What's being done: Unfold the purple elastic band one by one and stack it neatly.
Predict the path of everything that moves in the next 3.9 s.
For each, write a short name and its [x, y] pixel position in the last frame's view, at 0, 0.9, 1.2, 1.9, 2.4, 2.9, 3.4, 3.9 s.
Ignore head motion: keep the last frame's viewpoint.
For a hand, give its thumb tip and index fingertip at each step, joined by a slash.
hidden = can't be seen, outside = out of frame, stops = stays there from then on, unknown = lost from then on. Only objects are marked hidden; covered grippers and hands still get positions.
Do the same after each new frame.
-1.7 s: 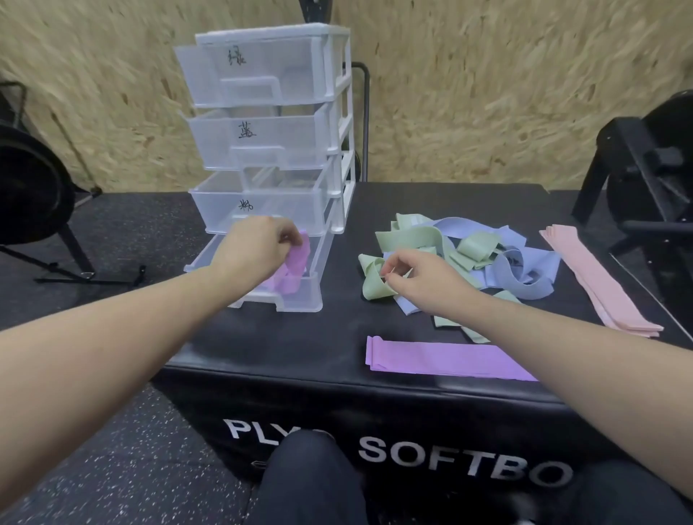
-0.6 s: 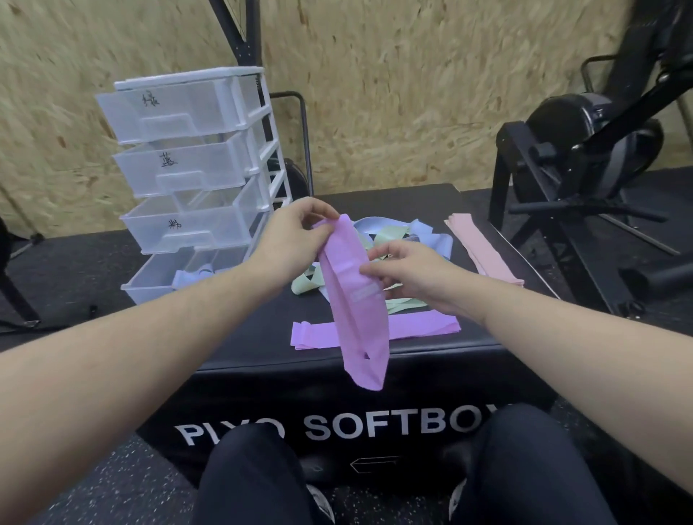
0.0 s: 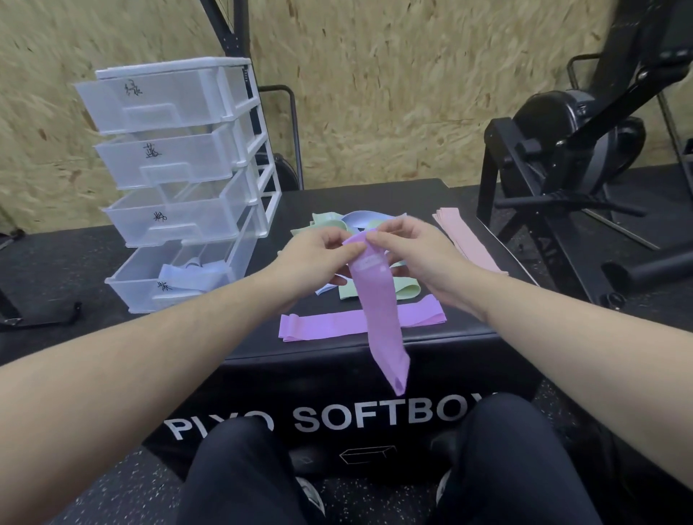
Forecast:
purple elastic band: [379, 308] [361, 278] [360, 286] [372, 278] [362, 272] [345, 279] [343, 278] [358, 314]
left hand: [364, 240]/[365, 251] [285, 237]/[294, 232] [290, 268]/[294, 259] [323, 238]/[332, 228] [351, 208]/[354, 199] [295, 206]/[297, 196] [263, 249]/[262, 242] [277, 316]/[274, 308]
right hand: [367, 235]/[372, 234] [400, 290]/[408, 294] [404, 279]/[414, 290] [413, 302]/[421, 289] [355, 284]/[355, 287] [380, 320]/[388, 334] [415, 306]/[416, 313] [420, 296]/[418, 282]

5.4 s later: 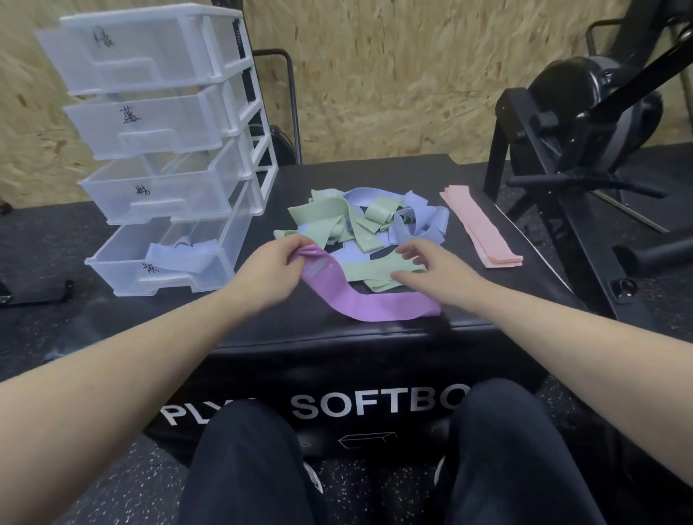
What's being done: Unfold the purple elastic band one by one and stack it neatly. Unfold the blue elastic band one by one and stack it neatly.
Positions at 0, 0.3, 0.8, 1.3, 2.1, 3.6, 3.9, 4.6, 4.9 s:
purple elastic band: [357, 303] [421, 295] hidden [579, 186] [457, 181] [431, 205] stops
stack of purple elastic bands: [363, 308] [399, 295] [592, 323] [526, 225] [457, 201] [433, 207] stops
blue elastic band: [418, 222] [418, 222] hidden hidden [413, 209] [394, 208] [391, 207] [362, 211] [355, 208]
left hand: [298, 256]/[319, 253] [350, 206]/[379, 203] [469, 169]/[449, 166] [467, 197]/[463, 192] [422, 219]/[424, 212] [391, 258]/[389, 242] [371, 277]/[367, 256] [369, 258]/[360, 242] [358, 210]/[335, 193]
right hand: [392, 273]/[396, 250] [367, 229]/[362, 216] [454, 169]/[443, 171] [485, 188]/[474, 186] [447, 194]/[443, 193] [411, 232]/[402, 226] [397, 233]/[388, 223] [363, 209]/[371, 211] [343, 196]/[357, 207]

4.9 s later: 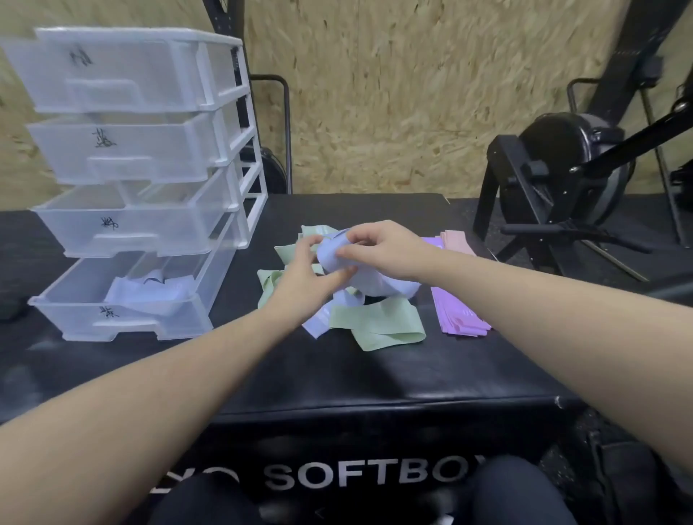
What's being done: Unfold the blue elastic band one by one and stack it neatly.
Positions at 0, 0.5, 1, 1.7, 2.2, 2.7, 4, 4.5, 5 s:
blue elastic band: [352, 263] [349, 241] [325, 238] [320, 262] [295, 276] [329, 315] [339, 312] [348, 365] [347, 376]
left hand: [355, 266]/[330, 243] [331, 218]/[324, 226] [279, 215]/[278, 222] [255, 263]/[261, 257] [237, 249]/[245, 253] [268, 324]/[264, 308] [250, 260]/[253, 262] [264, 353]/[260, 342] [256, 371]/[267, 363]
right hand: [340, 250]/[354, 262] [355, 286]/[373, 232] [368, 257]/[367, 260] [357, 235]/[345, 240] [343, 247]/[340, 261] [373, 249]/[368, 247] [387, 317]/[412, 326] [400, 352]/[395, 336] [407, 360]/[403, 354]

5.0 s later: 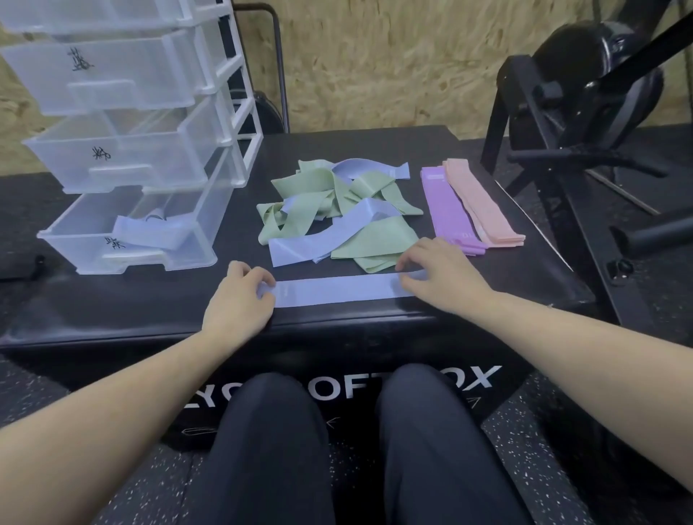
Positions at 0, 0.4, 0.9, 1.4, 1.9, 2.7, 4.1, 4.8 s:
blue elastic band: [334, 234] [334, 234] [341, 211] [349, 199] [346, 189] [350, 213] [346, 285] [345, 287]
left hand: [261, 291]/[271, 285] [284, 265]/[274, 251] [285, 233]/[293, 227] [328, 205]/[346, 206] [309, 158]/[302, 167] [248, 179]/[256, 175] [258, 290]/[270, 272] [272, 273]/[277, 274]
right hand: [405, 276]/[401, 272] [365, 268]/[358, 266] [373, 257]/[368, 254] [334, 228]/[331, 194] [376, 213]/[374, 219] [416, 218]/[413, 217] [419, 277]/[417, 260] [355, 239]/[351, 231]

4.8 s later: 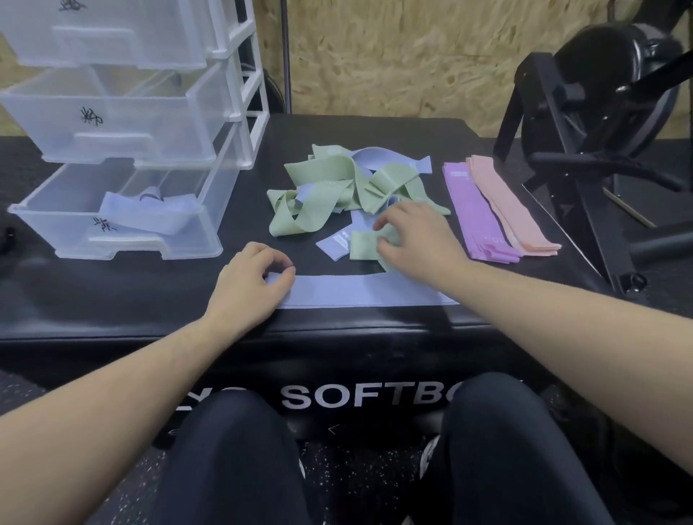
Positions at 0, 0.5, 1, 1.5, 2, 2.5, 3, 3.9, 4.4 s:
blue elastic band: [346, 236] [346, 236] [351, 215] [333, 200] [327, 182] [333, 227] [372, 253] [373, 282] [372, 291]
left hand: [288, 270]/[293, 272] [290, 259]/[292, 266] [290, 259]/[289, 254] [347, 212]/[316, 172] [304, 189]/[308, 155] [330, 229]/[324, 222] [327, 280]/[330, 274] [288, 266]/[280, 252] [288, 273]/[293, 260]
right hand: [383, 238]/[378, 229] [380, 222]/[377, 231] [377, 195]/[355, 190] [355, 169]/[342, 162] [363, 158]/[356, 153] [366, 212]/[374, 204] [431, 233]/[416, 229] [461, 271]/[471, 278] [451, 259]/[460, 248]

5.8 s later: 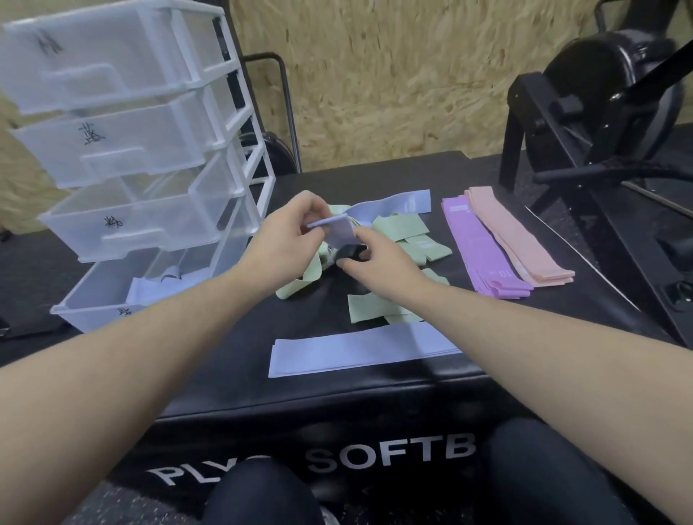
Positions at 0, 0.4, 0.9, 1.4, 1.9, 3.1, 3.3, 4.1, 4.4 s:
blue elastic band: [338, 229] [317, 213] [362, 256] [367, 260] [388, 296] [368, 342] [358, 348] stops
blue elastic band: [165, 287] [165, 287] [165, 287] [165, 287] [165, 287] [165, 287] [165, 287] [179, 293] [196, 288]
left hand: [316, 227]/[329, 220] [292, 208]/[297, 188] [355, 215]/[344, 216] [350, 270]/[342, 249] [314, 305]/[321, 303] [275, 348]/[278, 332] [247, 328]/[251, 320] [186, 288]/[193, 276] [198, 289]/[202, 284]
right hand: [344, 259]/[337, 242] [348, 237]/[349, 249] [348, 209]/[339, 210] [376, 273]/[407, 270] [439, 304]/[443, 299] [438, 312]/[432, 289] [380, 306]/[377, 292] [257, 265]/[249, 264] [260, 261]/[252, 262]

